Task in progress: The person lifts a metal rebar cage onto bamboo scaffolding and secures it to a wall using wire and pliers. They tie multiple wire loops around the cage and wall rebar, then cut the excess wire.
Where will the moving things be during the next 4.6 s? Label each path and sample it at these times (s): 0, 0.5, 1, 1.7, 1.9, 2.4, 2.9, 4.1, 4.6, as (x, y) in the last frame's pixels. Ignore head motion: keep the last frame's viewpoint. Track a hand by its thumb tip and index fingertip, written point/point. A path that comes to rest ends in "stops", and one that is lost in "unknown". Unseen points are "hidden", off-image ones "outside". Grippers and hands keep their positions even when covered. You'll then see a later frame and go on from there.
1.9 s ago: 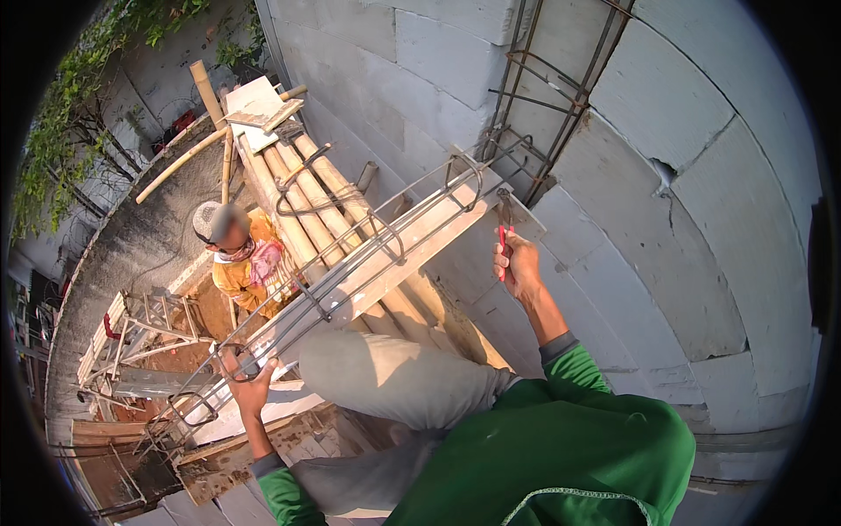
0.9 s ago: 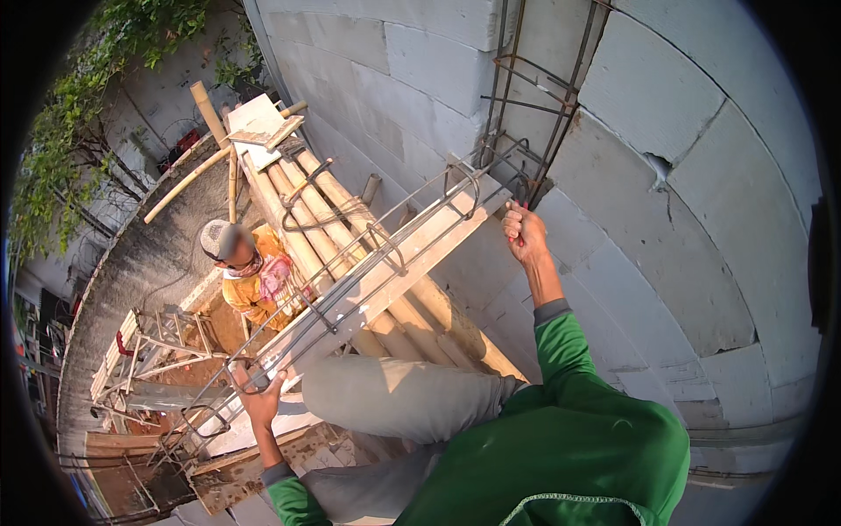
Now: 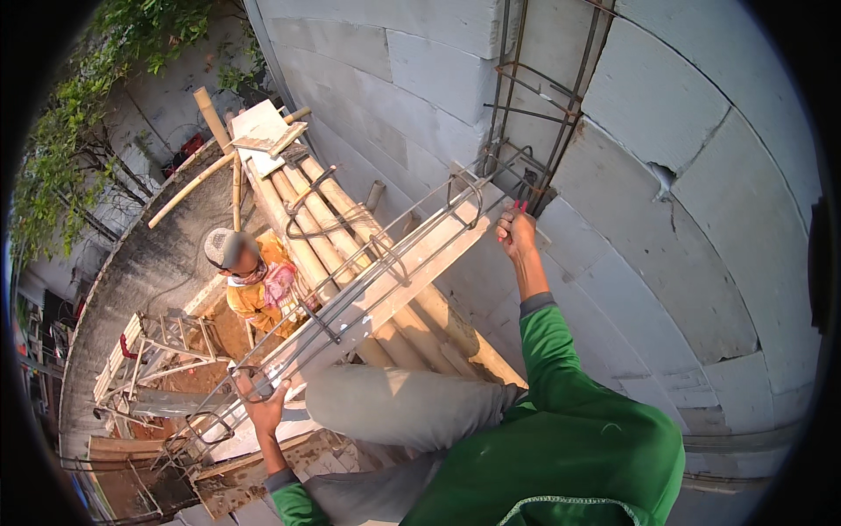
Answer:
steel rebar cage: (306, 326) (308, 333) (307, 329) (303, 342) (293, 361) (287, 360) (281, 352) (296, 350) (296, 345)
red-handled pliers: (522, 204) (529, 203) (501, 200) (510, 194) (506, 237) (458, 255) (361, 203) (283, 375) (276, 379)
left hand: (285, 386)/(243, 372) (286, 388)/(247, 371) (287, 384)/(248, 368) (294, 382)/(249, 366) (299, 380)/(252, 362) (268, 388)/(246, 366) (256, 363)/(250, 363) (256, 371)/(256, 372) (252, 369)/(251, 376)
right hand: (507, 204)/(506, 202) (514, 206)/(513, 208) (495, 200)/(490, 200) (505, 196)/(497, 194) (500, 233)/(498, 240) (446, 265)/(452, 253) (367, 209)/(378, 192) (286, 388)/(291, 395) (282, 397)/(279, 399)

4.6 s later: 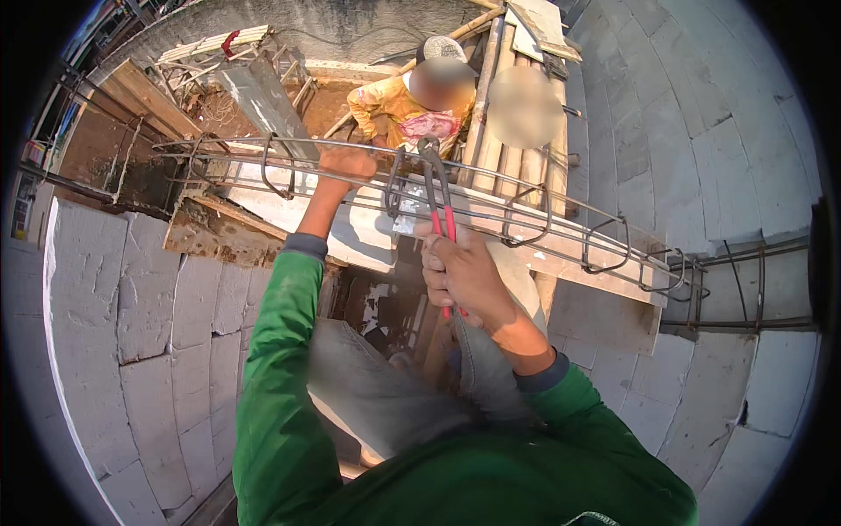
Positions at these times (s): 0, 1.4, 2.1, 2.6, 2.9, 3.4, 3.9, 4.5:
steel rebar cage: (440, 195) (437, 203) (442, 203) (454, 206) stops
red-handled pliers: (440, 217) (595, 292) (583, 296) (492, 293) (504, 284) hidden hidden hidden
left hand: (363, 164)/(352, 168) (366, 209)/(381, 180) (364, 206)/(379, 169) (314, 278)/(314, 239) (282, 337)/(274, 313) (345, 394)/(345, 376) (352, 388)/(354, 373) (360, 398)/(365, 382)
right hand: (427, 239)/(413, 234) (596, 291)/(599, 279) (588, 291)/(592, 279) (503, 308)/(512, 303) (497, 290)/(507, 281) (534, 177)/(549, 155) (542, 180)/(546, 174) (524, 165)/(531, 141)

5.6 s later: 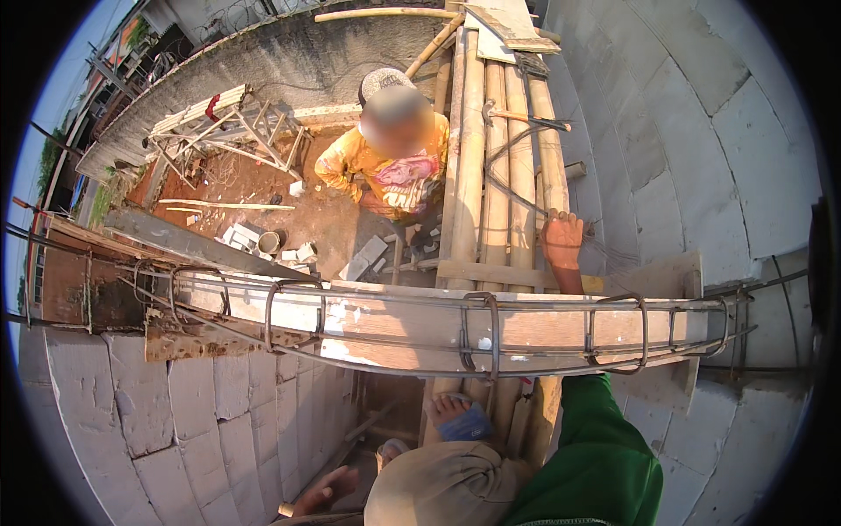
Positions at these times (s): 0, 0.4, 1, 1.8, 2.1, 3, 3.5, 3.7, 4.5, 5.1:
bundle of dark tie wire: (518, 196) (498, 214) (493, 236) (508, 384) (501, 395) (481, 383) (481, 387) (480, 389) (455, 370) (485, 367)
left hand: (327, 491)/(345, 471) (328, 486)/(344, 463) (334, 486)/(346, 456) (449, 365)/(463, 361) (482, 348)/(491, 344) (491, 358)/(495, 350) (490, 356)/(500, 353) (489, 356)/(500, 356) (481, 340)/(491, 341) (489, 322)/(491, 326)
right hand: (548, 224)/(551, 216) (553, 250)/(558, 239) (570, 326)/(575, 321) (531, 393)/(532, 389) (519, 400)/(528, 388) (503, 358)/(509, 352) (502, 361)/(503, 359) (505, 363)/(502, 361) (468, 380)/(474, 379) (403, 495)/(420, 493)

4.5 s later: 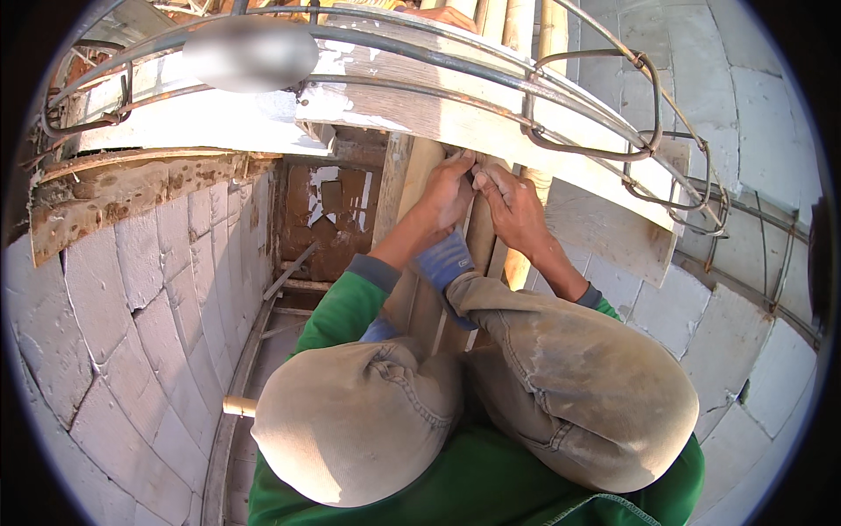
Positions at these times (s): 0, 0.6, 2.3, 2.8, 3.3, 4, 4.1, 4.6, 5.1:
bundle of dark tie wire: (478, 174) (491, 183) (473, 162) outside hidden hidden hidden hidden hidden
thin strands of tie wire: hidden (443, 311) hidden outside (296, 514) outside outside (242, 508) (170, 510)
left hand: (469, 156)/(479, 160) (472, 140)/(474, 144) (462, 98)/(456, 86) (147, 395)/(164, 345) outside/(177, 502) unknown
right hand: (467, 198)/(469, 198) (447, 366)/(455, 359) unknown

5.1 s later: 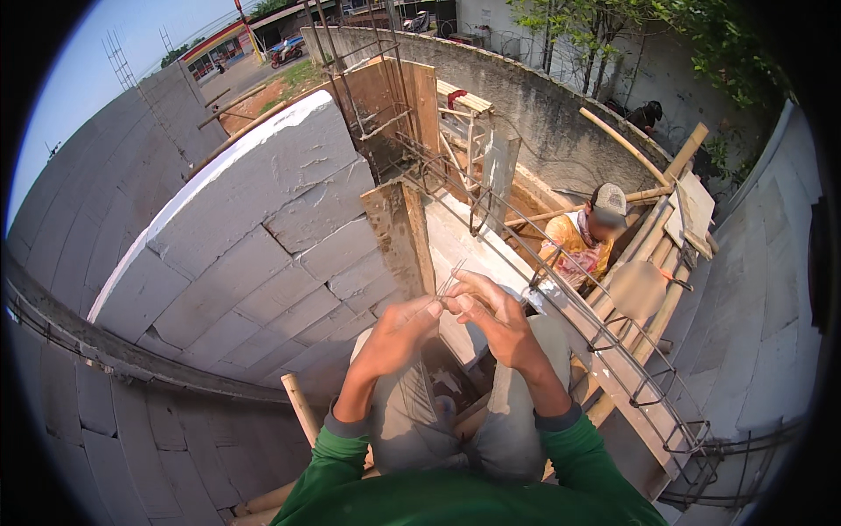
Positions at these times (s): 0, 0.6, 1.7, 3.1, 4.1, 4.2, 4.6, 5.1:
thin strands of tie wire: (443, 296) (450, 311) (454, 297) (427, 295) (402, 313) (404, 312) (417, 304) (441, 290)
left hand: (436, 306)/(454, 311) (447, 322)/(460, 316) (443, 298)/(451, 305) (421, 283)/(438, 283) (389, 216)/(404, 202) (377, 212)/(392, 200) (357, 204)/(371, 186) (425, 252)/(441, 239)
right hand: (463, 301)/(451, 283) (468, 305)/(462, 292) (469, 281)/(468, 273) (441, 284)/(442, 256) (396, 370)/(389, 360) (415, 370)/(402, 357) (446, 336)/(428, 348) (452, 317)/(435, 321)

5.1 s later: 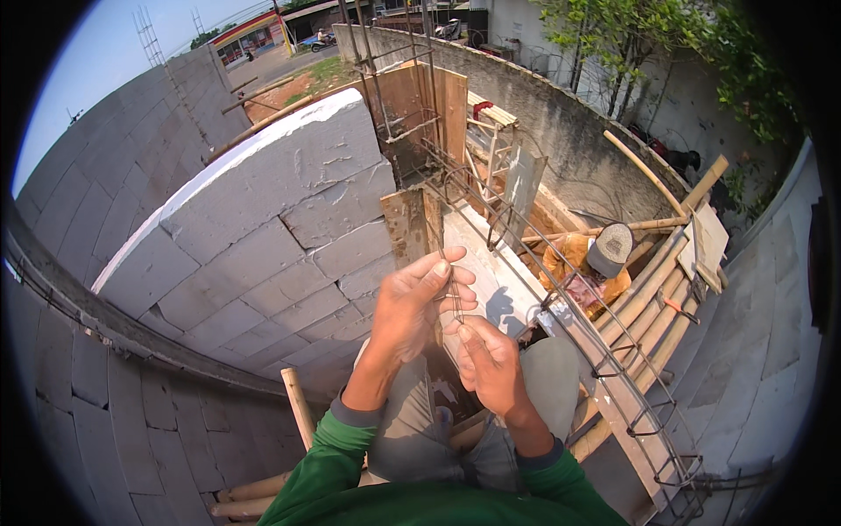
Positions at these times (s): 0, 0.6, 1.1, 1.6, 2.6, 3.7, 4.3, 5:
thin strands of tie wire: (456, 302) (436, 327) (469, 308) (460, 310) (402, 331) (396, 339) (404, 345) (431, 355)
left hand: (445, 263)/(461, 252) (445, 266)/(458, 251) (452, 284)/(459, 268) (440, 286)/(459, 273) (354, 259)/(372, 250) (326, 277)/(350, 260) (316, 272)/(327, 262) (408, 383)/(430, 376)
right hand: (465, 330)/(447, 333) (447, 381)/(443, 369) (496, 315)/(484, 323) (473, 327)/(458, 346) (433, 359)/(431, 350) (441, 363)/(425, 349) (435, 368)/(428, 359) (462, 322)/(426, 297)

